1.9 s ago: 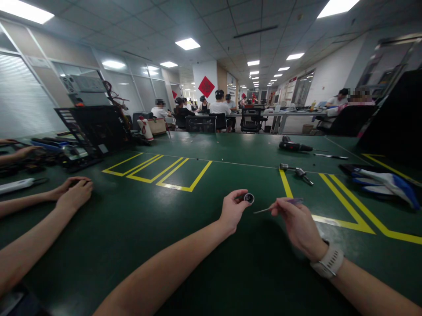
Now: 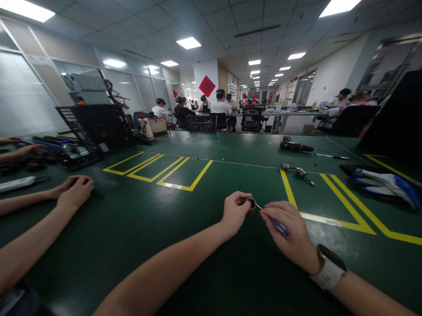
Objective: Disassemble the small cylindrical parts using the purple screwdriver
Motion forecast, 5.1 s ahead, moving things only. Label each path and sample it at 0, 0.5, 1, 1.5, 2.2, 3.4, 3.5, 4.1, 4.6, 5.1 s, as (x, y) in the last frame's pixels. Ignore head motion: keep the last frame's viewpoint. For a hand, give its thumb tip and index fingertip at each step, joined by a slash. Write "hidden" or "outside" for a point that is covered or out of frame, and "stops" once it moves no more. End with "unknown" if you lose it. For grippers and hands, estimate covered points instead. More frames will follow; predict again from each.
purple screwdriver: (273, 220) (292, 200) (326, 185) (292, 238) (282, 254) (279, 257) (280, 256) (280, 257) (277, 251) (277, 254)
small metal cylindrical part: (251, 204) (253, 201) (262, 232) (247, 236) (244, 236) stops
left hand: (252, 202)/(253, 196) (257, 211)/(255, 193) (268, 245)/(267, 226) (263, 246)/(255, 235) (257, 237)/(249, 239) stops
right hand: (265, 219)/(259, 215) (288, 191)/(290, 197) (322, 175)/(330, 187) (291, 222)/(287, 246) (272, 246)/(273, 264) (270, 250)/(268, 264) (271, 249)/(269, 262) (271, 250)/(268, 263) (272, 245)/(267, 256) (270, 247)/(268, 261)

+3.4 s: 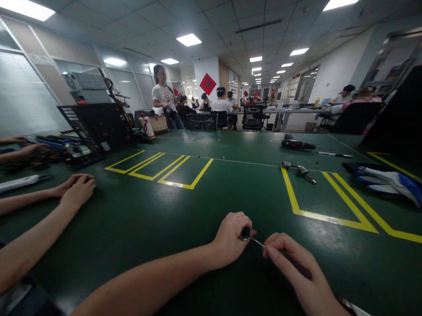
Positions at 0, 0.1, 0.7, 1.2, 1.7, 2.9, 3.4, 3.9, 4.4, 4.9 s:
purple screwdriver: (280, 255) (280, 254) (280, 255) (277, 249) (277, 252) (280, 256) (279, 247) (281, 246) (281, 246) (282, 253)
right hand: (270, 248)/(269, 262) (271, 247)/(269, 260) (271, 248)/(268, 261) (273, 243)/(268, 254) (271, 245)/(269, 259) (272, 246)/(269, 259) (275, 238)/(272, 252) (275, 234)/(272, 247) (275, 236)/(274, 252) (273, 243)/(271, 257)

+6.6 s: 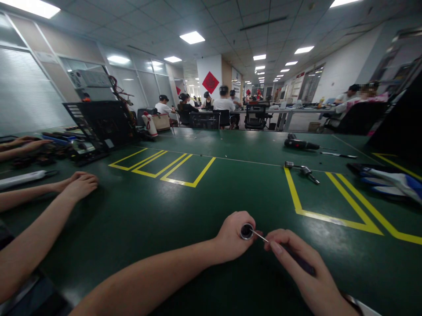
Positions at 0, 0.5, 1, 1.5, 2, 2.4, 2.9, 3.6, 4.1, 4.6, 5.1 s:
purple screwdriver: (284, 252) (286, 246) (284, 243) (284, 255) (288, 248) (287, 246) (282, 242) (282, 240) (282, 247) (282, 242) (294, 239)
right hand: (273, 245)/(269, 253) (277, 238)/(273, 248) (277, 231)/(271, 242) (273, 250)/(271, 259) (275, 240)/(276, 256) (274, 238)/(275, 255) (278, 233)/(273, 246) (274, 230)/(271, 242) (272, 239)/(271, 253) (277, 230)/(275, 243) (292, 227)/(287, 240)

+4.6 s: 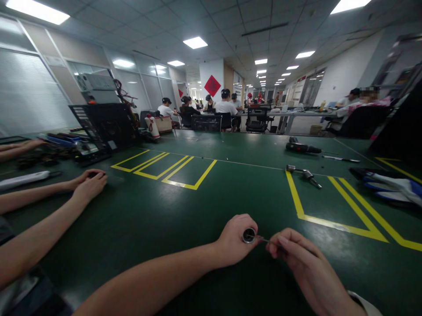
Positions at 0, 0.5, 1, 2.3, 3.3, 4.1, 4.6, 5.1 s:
purple screwdriver: (285, 248) (297, 245) (274, 249) hidden (275, 233) (294, 250) (287, 257) (284, 249)
small metal cylindrical part: (248, 236) (247, 231) (263, 247) (323, 207) stops
small metal cylindrical part: (309, 176) (309, 176) (309, 176) (308, 175) (255, 233) (250, 232) stops
left hand: (262, 241)/(254, 239) (264, 237)/(252, 233) (261, 261)/(274, 231) (261, 254)/(276, 233) (271, 253)/(267, 220) (260, 236)/(254, 234) (260, 236)/(252, 236) (258, 235)/(251, 237)
right hand: (279, 235)/(277, 249) (295, 233)/(290, 246) (266, 261)/(260, 254) (312, 183)/(311, 179) (273, 242)/(274, 246) (284, 245)/(280, 252) (279, 252)/(271, 257) (277, 242)/(270, 252)

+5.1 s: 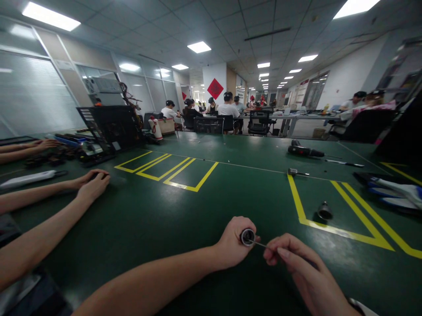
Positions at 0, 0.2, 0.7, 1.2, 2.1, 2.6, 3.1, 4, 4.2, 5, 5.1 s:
purple screwdriver: (285, 254) (283, 255) (287, 261) (288, 264) (287, 254) (288, 253) (286, 249) (284, 270) (288, 259) (284, 248) (284, 247)
right hand: (278, 246)/(270, 257) (278, 251)/(270, 261) (282, 256)/(274, 266) (280, 260)/(274, 267) (279, 245)/(273, 257) (278, 245)/(274, 256) (281, 243)/(274, 253) (274, 269)/(267, 273) (277, 254)/(275, 268) (279, 241)/(274, 251) (280, 240)/(276, 249)

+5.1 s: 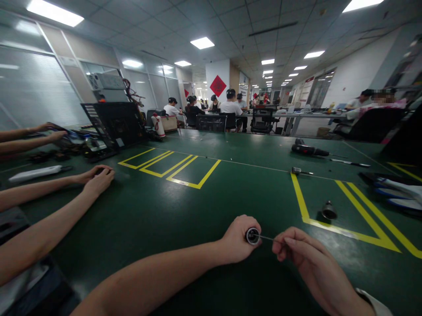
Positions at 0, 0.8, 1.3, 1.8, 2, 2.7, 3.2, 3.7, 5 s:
purple screwdriver: (289, 245) (291, 246) (288, 247) (287, 251) (288, 246) (288, 261) (293, 270) (273, 265) hidden
small metal cylindrical part: (253, 236) (252, 237) (252, 235) (251, 235) (251, 234) (249, 230) (248, 228) (262, 257) (337, 217)
left hand: (261, 244)/(257, 240) (262, 244)/(257, 240) (262, 244)/(256, 240) (261, 242)/(256, 240) (260, 242)/(255, 239) (266, 241)/(255, 234) (265, 238)/(256, 233) (269, 271)/(277, 246) (271, 256)/(275, 228)
right hand: (284, 238)/(280, 247) (286, 241)/(281, 250) (283, 240)/(277, 248) (282, 246)/(275, 253) (284, 241)/(277, 248) (282, 265)/(273, 258) (287, 273)/(278, 278) (270, 274)/(258, 272) (342, 215)/(344, 214)

